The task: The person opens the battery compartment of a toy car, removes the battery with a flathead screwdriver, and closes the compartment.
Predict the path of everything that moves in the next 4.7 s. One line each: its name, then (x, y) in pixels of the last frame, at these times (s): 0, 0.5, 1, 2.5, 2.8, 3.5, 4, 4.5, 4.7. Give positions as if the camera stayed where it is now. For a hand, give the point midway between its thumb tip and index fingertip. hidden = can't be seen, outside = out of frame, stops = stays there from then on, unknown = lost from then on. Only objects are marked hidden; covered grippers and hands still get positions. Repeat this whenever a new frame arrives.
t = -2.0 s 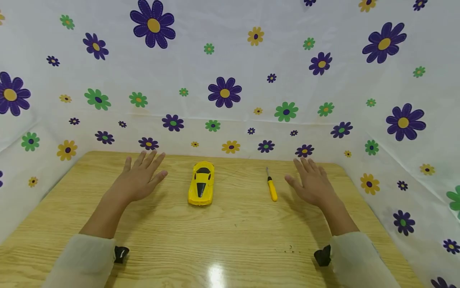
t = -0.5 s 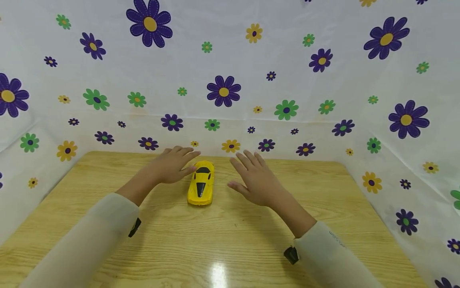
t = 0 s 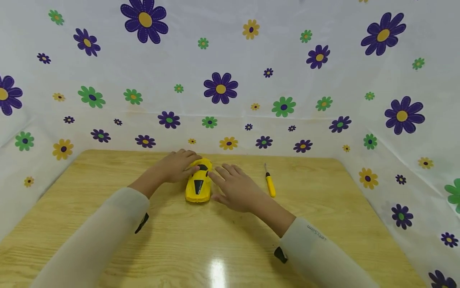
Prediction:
yellow toy car: (200, 181) (199, 180) (200, 180) (206, 184) (209, 185) (214, 186) (217, 188) stops
left hand: (203, 163) (204, 166) (204, 166) (206, 172) (207, 173) (207, 180) (208, 186) stops
right hand: (212, 185) (200, 200) (201, 198) (210, 195) (215, 197) (225, 193) (229, 192) stops

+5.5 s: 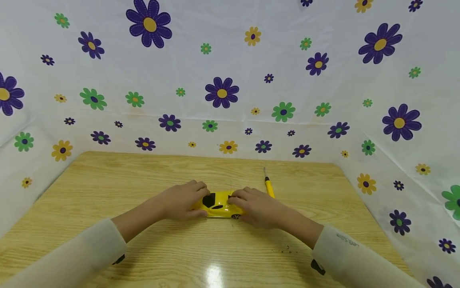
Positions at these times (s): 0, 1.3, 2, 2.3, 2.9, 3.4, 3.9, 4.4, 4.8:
yellow toy car: (218, 205) (212, 217) (210, 208) (210, 205) (211, 199) (211, 197) (209, 195) (207, 189) (205, 187)
black battery cover: hidden hidden hidden hidden hidden (211, 200) (210, 197) (208, 190) (206, 187)
left hand: (211, 203) (198, 216) (192, 209) (193, 206) (193, 194) (191, 191) (191, 187) (189, 180) (188, 177)
right hand: (234, 208) (234, 222) (233, 210) (234, 205) (236, 194) (235, 190) (234, 186) (231, 180) (230, 178)

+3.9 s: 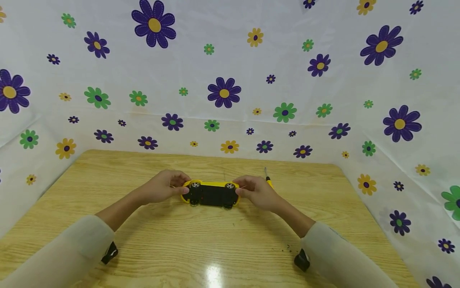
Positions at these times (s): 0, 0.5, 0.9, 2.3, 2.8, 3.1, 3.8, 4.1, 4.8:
yellow toy car: (211, 194) (208, 188) (207, 186) (207, 165) (210, 159) (210, 157) (211, 166) (212, 170) (214, 180)
black battery cover: (212, 196) (209, 189) (208, 186) (208, 165) (212, 158) (213, 155) (214, 163) (215, 168) (216, 178)
left hand: (193, 185) (191, 178) (190, 176) (188, 153) (191, 147) (192, 145) (193, 154) (195, 160) (196, 171)
right hand: (236, 186) (232, 179) (231, 177) (233, 158) (237, 152) (238, 151) (237, 159) (238, 163) (238, 173)

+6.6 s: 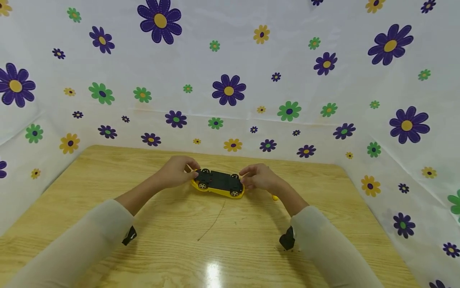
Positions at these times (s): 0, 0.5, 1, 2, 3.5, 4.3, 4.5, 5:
yellow toy car: (218, 182) (218, 183) (218, 183) (219, 191) (219, 196) stops
black battery cover: (221, 181) (221, 180) (219, 181) (220, 188) (219, 192) stops
left hand: (201, 172) (210, 180) (209, 182) (211, 180) (218, 186) (216, 168) (213, 171) (214, 177)
right hand: (242, 178) (234, 181) (231, 185) (228, 202) (216, 212) (218, 216) stops

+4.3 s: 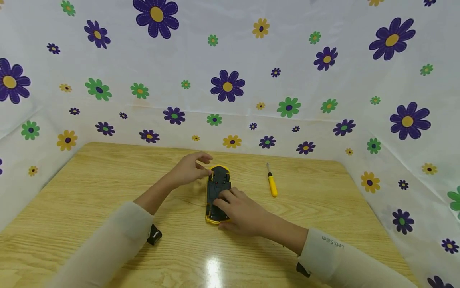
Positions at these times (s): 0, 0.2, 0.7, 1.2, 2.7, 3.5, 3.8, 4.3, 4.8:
left hand: (215, 165) (211, 169) (213, 175) stops
right hand: (217, 214) (217, 214) (217, 213) (217, 213) (224, 187) stops

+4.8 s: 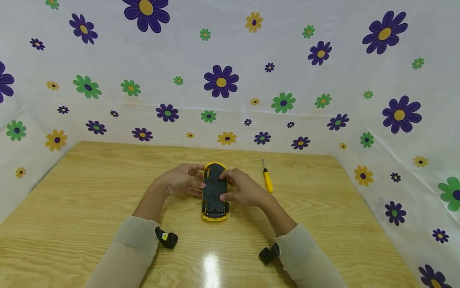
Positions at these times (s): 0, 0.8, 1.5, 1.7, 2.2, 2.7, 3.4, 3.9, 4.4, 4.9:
black battery cover: (215, 190) (215, 190) (215, 190) (215, 190) (215, 189) (215, 189) (216, 187) (221, 181) (235, 173) (245, 169)
right hand: (221, 187) (222, 186) (222, 186) (222, 186) (222, 181) (224, 181) (225, 180) (230, 173) (243, 166) (252, 162)

